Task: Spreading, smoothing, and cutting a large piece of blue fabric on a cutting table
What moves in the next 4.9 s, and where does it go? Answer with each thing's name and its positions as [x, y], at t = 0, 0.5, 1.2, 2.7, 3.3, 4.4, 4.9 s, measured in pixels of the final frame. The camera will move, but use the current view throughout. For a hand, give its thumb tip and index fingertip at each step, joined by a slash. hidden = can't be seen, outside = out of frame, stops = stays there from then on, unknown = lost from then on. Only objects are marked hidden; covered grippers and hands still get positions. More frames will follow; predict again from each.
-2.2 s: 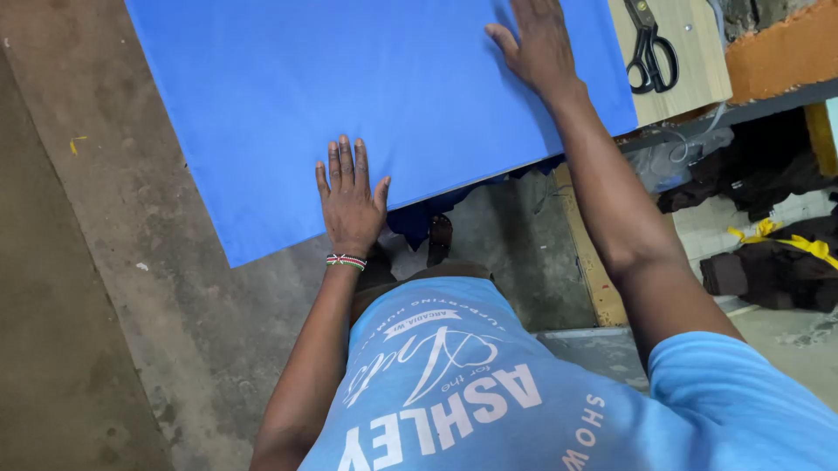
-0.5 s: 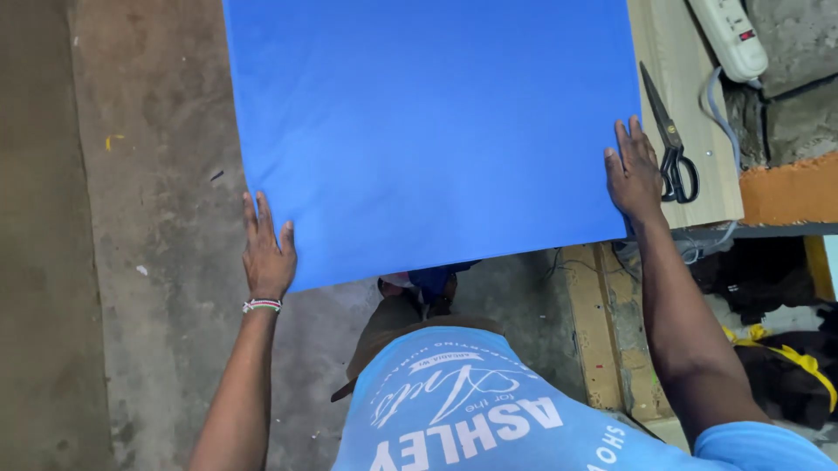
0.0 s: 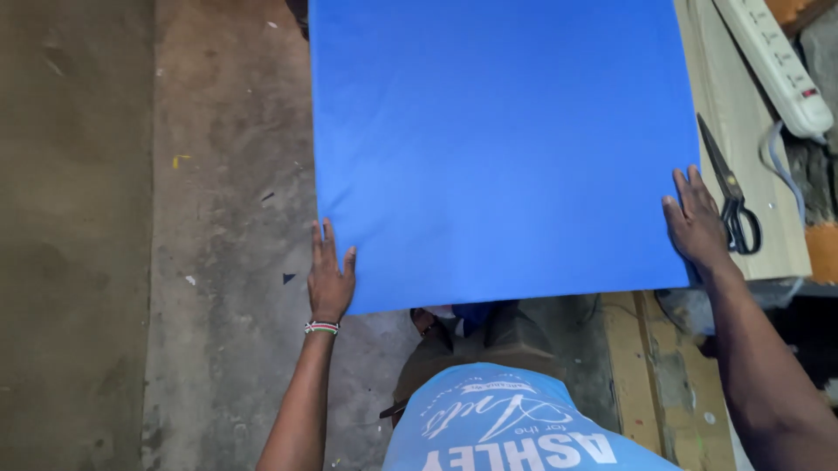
left hand: [353, 248]/[327, 221] [353, 241]/[327, 217] [362, 233]/[330, 216] [358, 226]/[322, 218] [359, 226]/[325, 213] [540, 258]/[528, 227] [535, 276]/[528, 236]
right hand: [665, 200]/[675, 173] [667, 175]/[673, 157] [637, 10]/outside unknown

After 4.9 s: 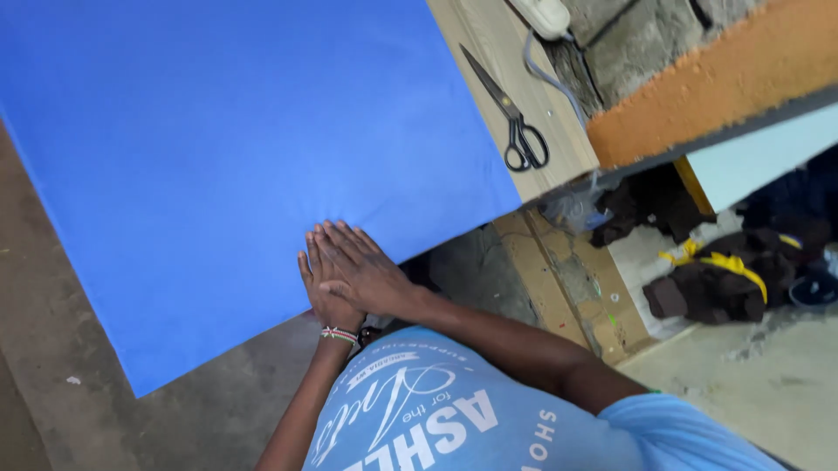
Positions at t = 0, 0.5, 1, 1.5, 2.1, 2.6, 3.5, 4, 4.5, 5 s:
large blue fabric sheet: hidden hidden hidden hidden outside outside outside [16, 435] outside outside
left hand: [362, 266]/[337, 231] [258, 254]/[268, 230] [33, 447]/[36, 392] outside outside outside outside outside outside outside
right hand: [318, 288]/[313, 238] [260, 297]/[244, 251] outside/[33, 400] outside outside outside outside outside/[262, 454] outside outside

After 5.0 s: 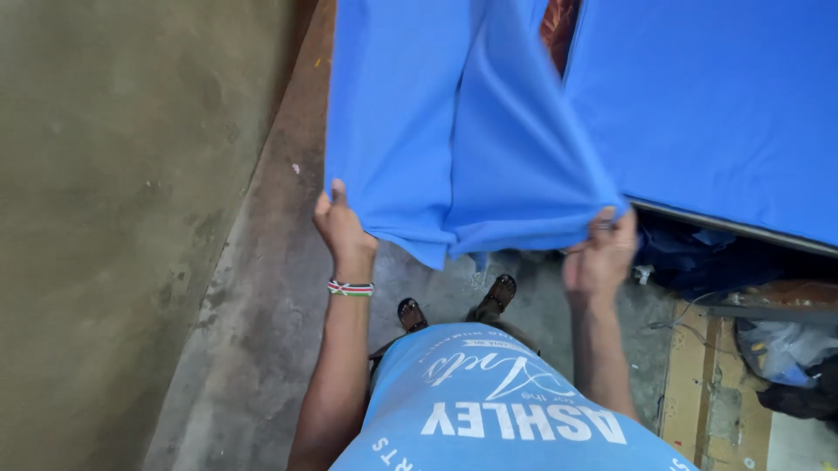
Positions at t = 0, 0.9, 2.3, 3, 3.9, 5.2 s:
large blue fabric sheet: [452, 131] [504, 154] [445, 160] [467, 140] [442, 183] [449, 218]
left hand: [346, 185]/[349, 186] [483, 222]/[494, 217] [443, 258]/[444, 268] [450, 267]/[460, 277] [434, 273]/[444, 276] [403, 309]/[414, 325]
right hand: [602, 198]/[595, 202] [518, 232]/[524, 234] [451, 281]/[457, 278] [467, 285]/[464, 280] [445, 292]/[445, 287] [465, 232]/[462, 232]

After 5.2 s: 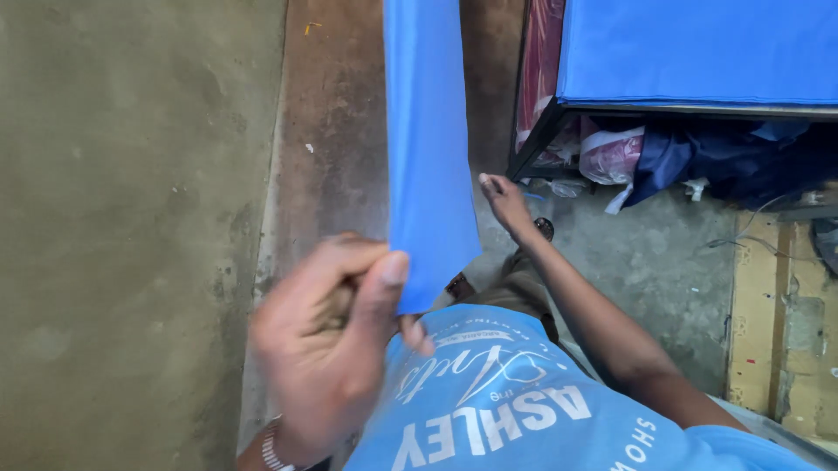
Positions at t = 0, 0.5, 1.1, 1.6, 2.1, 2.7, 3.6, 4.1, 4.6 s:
large blue fabric sheet: [429, 150] [203, 115] [372, 31] outside outside outside outside [745, 1] outside
right hand: [484, 174]/[482, 175] [439, 170]/[429, 161] [630, 181]/[632, 186] outside outside outside outside outside outside

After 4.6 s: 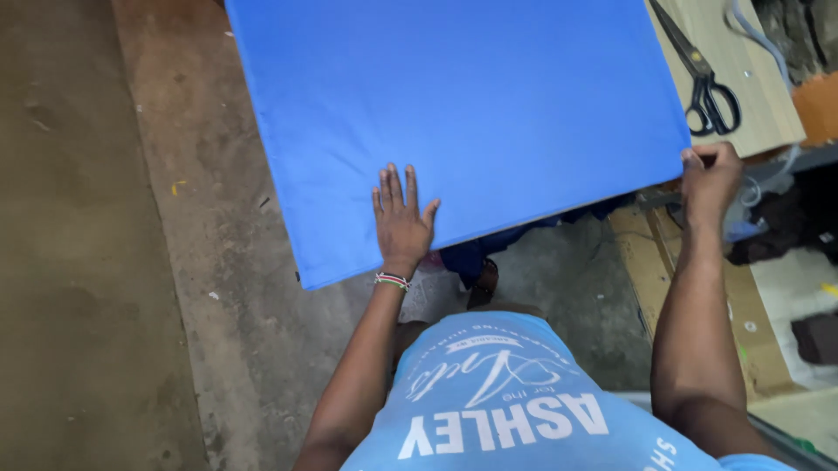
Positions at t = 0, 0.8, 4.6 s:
left hand: [437, 196]/[408, 163] [326, 234]/[294, 223] [310, 251]/[301, 237]
right hand: [690, 149]/[695, 148] [626, 108]/[656, 87] unknown

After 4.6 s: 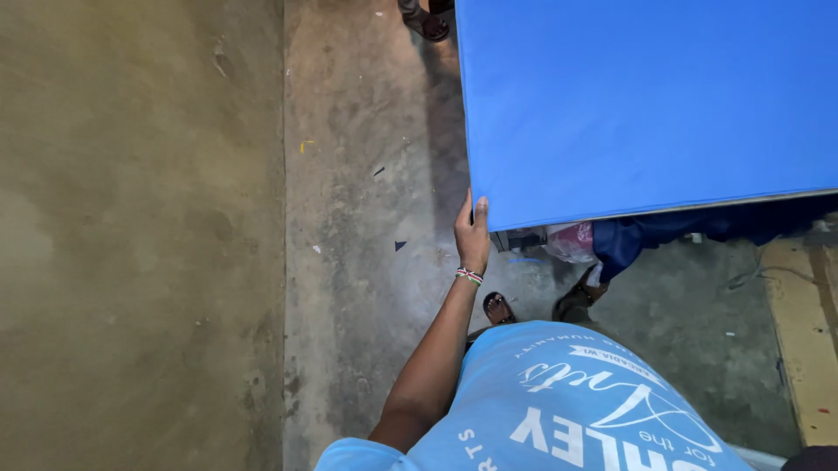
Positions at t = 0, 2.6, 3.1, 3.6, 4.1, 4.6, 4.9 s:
left hand: [484, 200]/[472, 188] [491, 200]/[479, 189] [489, 203]/[480, 191] [484, 214]/[479, 199] [448, 228]/[465, 210] [386, 229]/[429, 204] [386, 238]/[423, 209]

